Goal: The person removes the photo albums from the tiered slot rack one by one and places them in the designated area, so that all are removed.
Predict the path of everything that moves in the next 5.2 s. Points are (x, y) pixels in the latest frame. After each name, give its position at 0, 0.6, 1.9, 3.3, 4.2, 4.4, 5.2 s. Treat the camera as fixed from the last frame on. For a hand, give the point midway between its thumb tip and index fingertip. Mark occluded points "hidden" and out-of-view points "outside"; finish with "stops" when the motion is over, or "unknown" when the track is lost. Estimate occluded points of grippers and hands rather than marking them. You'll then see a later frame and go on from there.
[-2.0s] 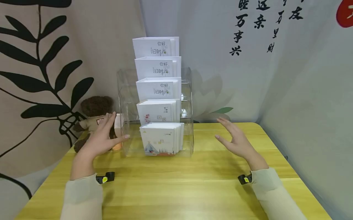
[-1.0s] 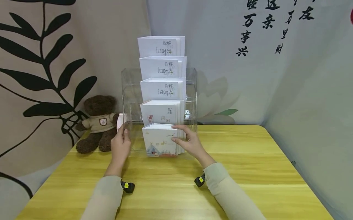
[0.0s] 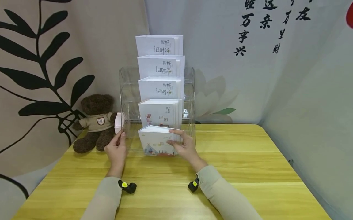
white photo album with blue tent illustration: (159, 142) (160, 133) (216, 115) (214, 133) (213, 129) (214, 131) (213, 135)
right hand: (166, 137) (170, 128) (231, 109) (217, 131) (216, 136) (220, 134) (218, 136)

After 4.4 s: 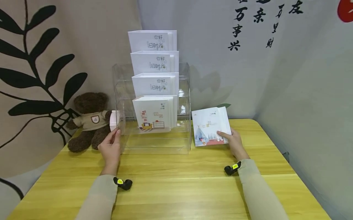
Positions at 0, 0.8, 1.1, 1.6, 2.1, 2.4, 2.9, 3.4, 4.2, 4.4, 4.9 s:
white photo album with blue tent illustration: (210, 126) (208, 131) (207, 133) (208, 134) (208, 134) (208, 134) (208, 134) (208, 135) stops
right hand: (216, 130) (214, 132) (214, 132) (216, 133) (217, 133) (217, 134) (219, 134) (217, 135) (211, 129) (207, 125) (186, 112)

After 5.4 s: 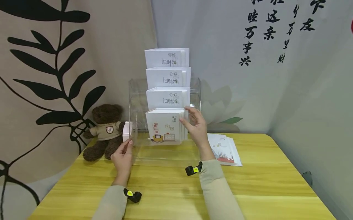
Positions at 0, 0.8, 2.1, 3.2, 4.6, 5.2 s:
white photo album with yellow and red illustration: (165, 127) (165, 129) (164, 130) (165, 131) (181, 115) (181, 116)
right hand: (180, 113) (173, 121) (171, 126) (171, 127) (196, 111) (195, 112)

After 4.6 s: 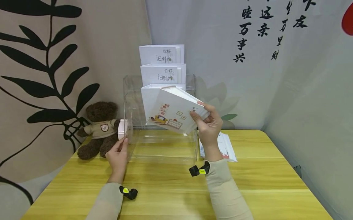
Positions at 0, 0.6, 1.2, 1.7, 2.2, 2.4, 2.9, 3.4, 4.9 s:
white photo album with yellow and red illustration: (176, 112) (177, 113) (193, 115) (230, 122) (249, 138) (251, 138) (254, 135) (256, 136) (249, 144)
right hand: (191, 108) (190, 109) (207, 109) (241, 116) (258, 130) (259, 134) (253, 144) (263, 141) (260, 145)

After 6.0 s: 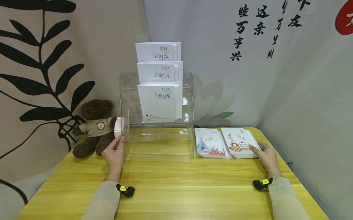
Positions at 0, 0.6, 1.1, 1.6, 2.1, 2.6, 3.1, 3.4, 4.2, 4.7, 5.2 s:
right hand: (251, 143) (251, 143) (247, 142) (245, 141) (245, 141) (245, 138) (241, 135) (236, 131) (202, 103) (178, 86) (165, 89)

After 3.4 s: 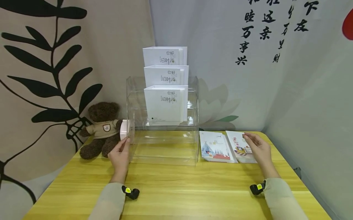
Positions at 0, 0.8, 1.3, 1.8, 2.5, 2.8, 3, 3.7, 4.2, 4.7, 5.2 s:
white photo album with Chinese lettering: (166, 106) (166, 106) (166, 106) (166, 106) (166, 106) (166, 106) (166, 106) (153, 109) (150, 108) (154, 120) (160, 119)
right hand: (241, 135) (208, 106) (184, 89) (171, 92) (170, 96) (170, 96) (169, 97) (156, 105) (150, 111) (161, 121) (168, 120)

